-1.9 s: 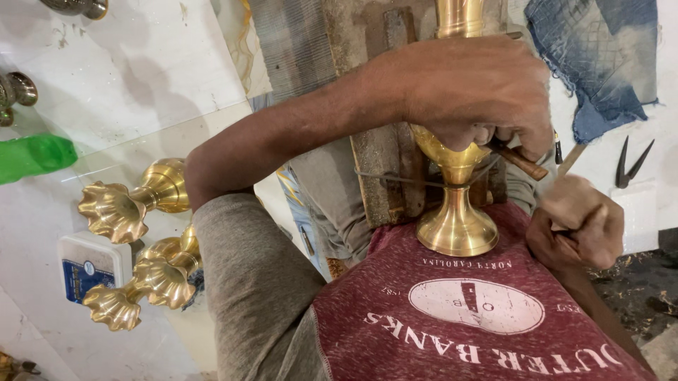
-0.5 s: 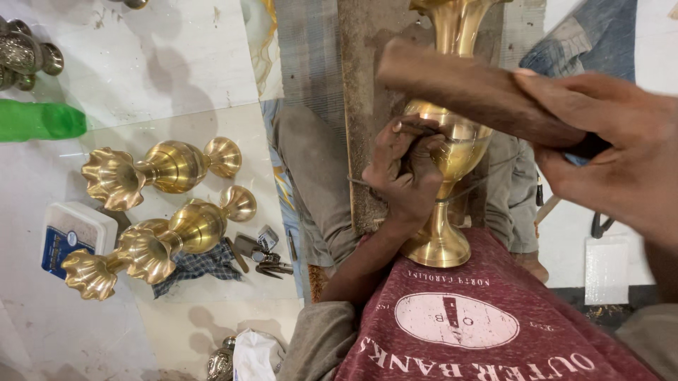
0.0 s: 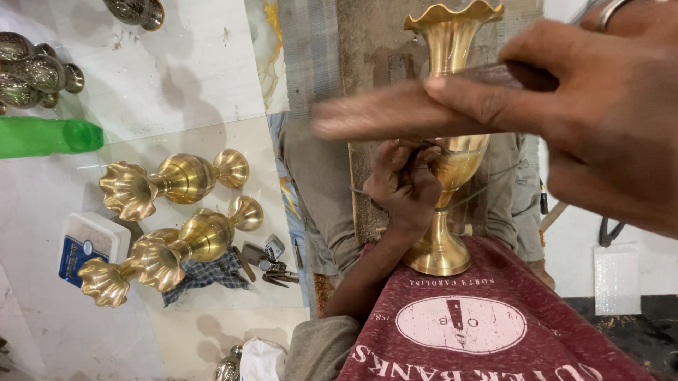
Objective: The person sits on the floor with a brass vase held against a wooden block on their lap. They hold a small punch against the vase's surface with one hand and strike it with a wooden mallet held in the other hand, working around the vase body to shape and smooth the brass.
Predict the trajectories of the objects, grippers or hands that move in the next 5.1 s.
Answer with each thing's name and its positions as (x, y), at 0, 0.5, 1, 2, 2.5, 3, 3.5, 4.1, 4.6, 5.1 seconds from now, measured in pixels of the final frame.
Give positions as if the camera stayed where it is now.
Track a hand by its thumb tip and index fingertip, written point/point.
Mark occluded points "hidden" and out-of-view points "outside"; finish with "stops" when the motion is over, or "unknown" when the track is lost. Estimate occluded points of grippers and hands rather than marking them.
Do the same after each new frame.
wooden mallet stick: (434, 108) (466, 109) (464, 106) (491, 118) (507, 137) (526, 110) (463, 92) (443, 97) (452, 120) (511, 141)
left hand: (417, 159)/(403, 131) (425, 152)/(424, 128) (425, 155)/(427, 132) (437, 167)/(438, 143) (439, 170)/(447, 137) (419, 143)/(403, 112) (414, 146)/(415, 123) (426, 151)/(426, 130) (435, 169)/(430, 138) (435, 169)/(443, 156)
right hand: (561, 122)/(454, 95) (593, 114)/(471, 71) (594, 126)/(486, 86) (601, 154)/(525, 106) (600, 172)/(539, 114) (597, 157)/(558, 91) (577, 112)/(481, 79) (576, 111)/(464, 89) (571, 128)/(474, 93) (618, 154)/(541, 118)

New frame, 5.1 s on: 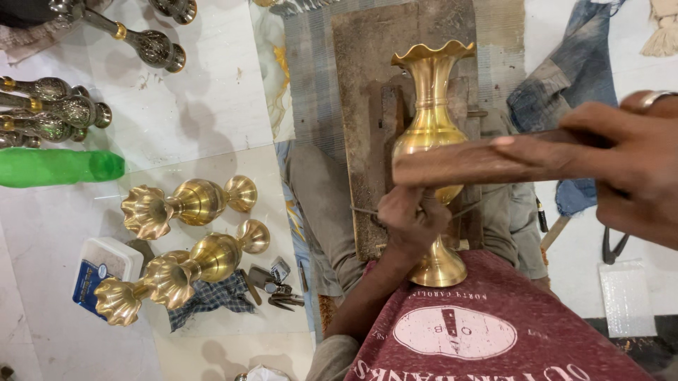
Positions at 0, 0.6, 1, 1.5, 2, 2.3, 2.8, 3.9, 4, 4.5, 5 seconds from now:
brass vase with fluted rim: (432, 143) (432, 161) (438, 167) stops
wooden mallet stick: (493, 161) (459, 287) (454, 299) (570, 133) (546, 134) (547, 108) (535, 37) (449, 25) (472, 62) (558, 137) (577, 114)
small metal punch: hidden (374, 152) (420, 110) (409, 100) (424, 116) (428, 121) (419, 115) (400, 119) (406, 119) (435, 136) (429, 126)
left hand: (428, 189)/(433, 176) (383, 162)/(367, 135) (420, 133)/(429, 93) (408, 120)/(414, 83) (407, 139)/(426, 93) (421, 140)/(434, 95) (409, 141)/(418, 97) (407, 140)/(404, 114) (410, 139)/(410, 113) (423, 146)/(449, 112) (408, 149)/(429, 103)
right hand: (590, 171)/(516, 139) (490, 288)/(466, 258) (480, 319)/(451, 270) (538, 197)/(541, 170) (537, 180)/(540, 136) (582, 151)/(571, 90) (578, 102)/(538, 51) (538, 43)/(467, 28) (552, 49)/(489, 27) (620, 159)/(607, 116) (594, 172)/(595, 112)

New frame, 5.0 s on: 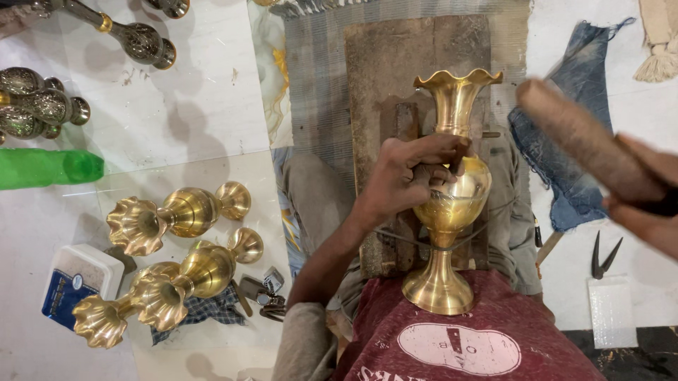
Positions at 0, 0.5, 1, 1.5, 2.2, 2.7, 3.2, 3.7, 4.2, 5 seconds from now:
wooden mallet stick: (593, 146) (493, 86) (474, 71) (520, 101) (635, 158) (568, 239) (591, 203) (537, 135) (517, 110) (534, 132)
small metal punch: (458, 157) (427, 158) (426, 157) (441, 153) (483, 165) (494, 188) (471, 167) (449, 169) (444, 163) (459, 166)
left hand: (433, 178)/(461, 134) (427, 176)/(431, 147) (426, 177)/(427, 150) (440, 175)/(444, 141) (467, 183)/(494, 148) (466, 186)/(510, 181) (451, 181)/(480, 147) (438, 177)/(448, 151) (432, 179)/(440, 149) (445, 174)/(457, 148)
right hand: (608, 204)/(612, 146) (607, 118)/(521, 74) (567, 100)/(494, 59) (599, 107)/(527, 65) (600, 217)/(609, 198) (572, 286)/(579, 270) (565, 245)/(595, 200) (632, 151)/(565, 113) (604, 141)/(539, 92) (622, 145)/(551, 90)

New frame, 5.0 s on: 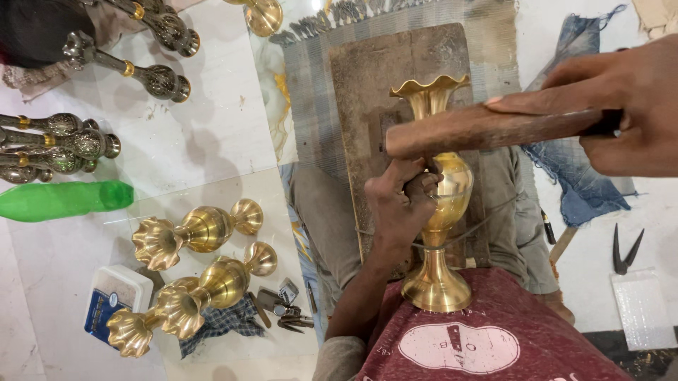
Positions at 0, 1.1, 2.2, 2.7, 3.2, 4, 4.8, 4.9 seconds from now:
wooden mallet stick: (498, 127) (550, 231) (519, 189) (521, 154) (474, 132) (471, 131) (574, 166) (551, 203)
small metal punch: (430, 165) (478, 190) (437, 165) (442, 173) (424, 168) (438, 168) (480, 173) (480, 177)
left hand: (420, 174)/(426, 149) (457, 190)/(492, 183) (430, 184)/(438, 144) (429, 187)/(443, 153) (421, 180)/(421, 160) (429, 179)/(435, 159) (446, 188)/(482, 163) (445, 188)/(488, 168)
right hand: (581, 131)/(506, 87) (557, 268)/(575, 243) (509, 231)/(534, 188) (593, 185)/(554, 128) (571, 148)/(497, 114) (553, 147)/(484, 108) (567, 227)/(585, 171) (564, 248)/(579, 202)

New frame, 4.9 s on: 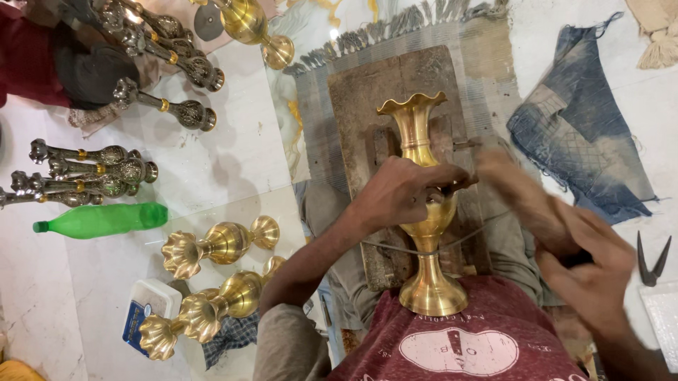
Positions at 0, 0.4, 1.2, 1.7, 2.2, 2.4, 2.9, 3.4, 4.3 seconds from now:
wooden mallet stick: (530, 206) (553, 257) (521, 237) (532, 158) (468, 138) (450, 145) (449, 135) (557, 122) (526, 241)
small metal punch: (460, 184) (461, 203) (438, 175) (443, 180) (417, 181) (418, 182) (428, 181) (447, 181) (471, 209)
left hand: (429, 196)/(465, 176) (435, 201)/(478, 197) (424, 185)/(446, 162) (417, 198)/(441, 164) (413, 193)/(411, 168) (412, 194)/(411, 170) (419, 196)/(421, 167) (433, 209)/(444, 172) (444, 212)/(482, 195)
right hand: (546, 250)/(555, 205) (533, 279)/(553, 255) (515, 265)/(538, 232) (537, 208)/(541, 157) (526, 173)/(481, 129) (501, 166)/(456, 126) (510, 167)/(451, 131) (580, 192)/(546, 142) (526, 275)/(547, 244)

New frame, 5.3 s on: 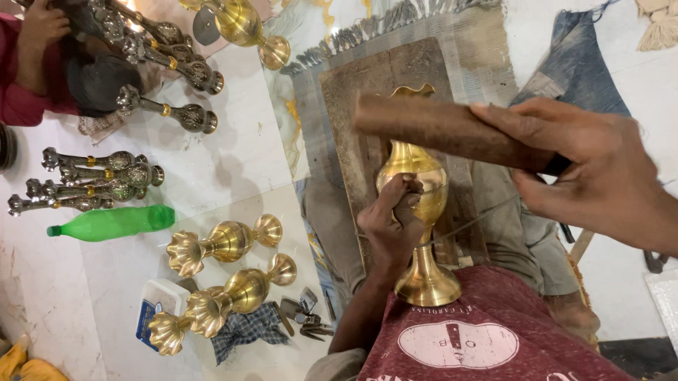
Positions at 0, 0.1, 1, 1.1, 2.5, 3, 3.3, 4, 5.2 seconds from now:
wooden mallet stick: (461, 132) (456, 172) (442, 153) (448, 170) (431, 320) (574, 209) (562, 258) (554, 168) (548, 150)
small metal punch: (412, 185) (413, 186) (419, 197) (417, 199) (378, 236) (389, 190) (426, 152) (451, 160) (444, 169)
left hand: (404, 199)/(405, 177) (401, 200)/(402, 177) (413, 215)/(410, 184) (412, 213)/(414, 193) (390, 243)/(380, 228) (398, 201)/(389, 180) (419, 170)/(420, 135) (421, 184)/(448, 143) (412, 199)/(439, 157)
right hand: (510, 177)/(453, 136) (515, 179)/(453, 148) (502, 181)/(448, 155) (509, 187)/(459, 162) (435, 315)/(434, 307) (507, 243)/(521, 228) (489, 231)/(492, 230) (558, 221)/(572, 165) (555, 207)/(543, 150)

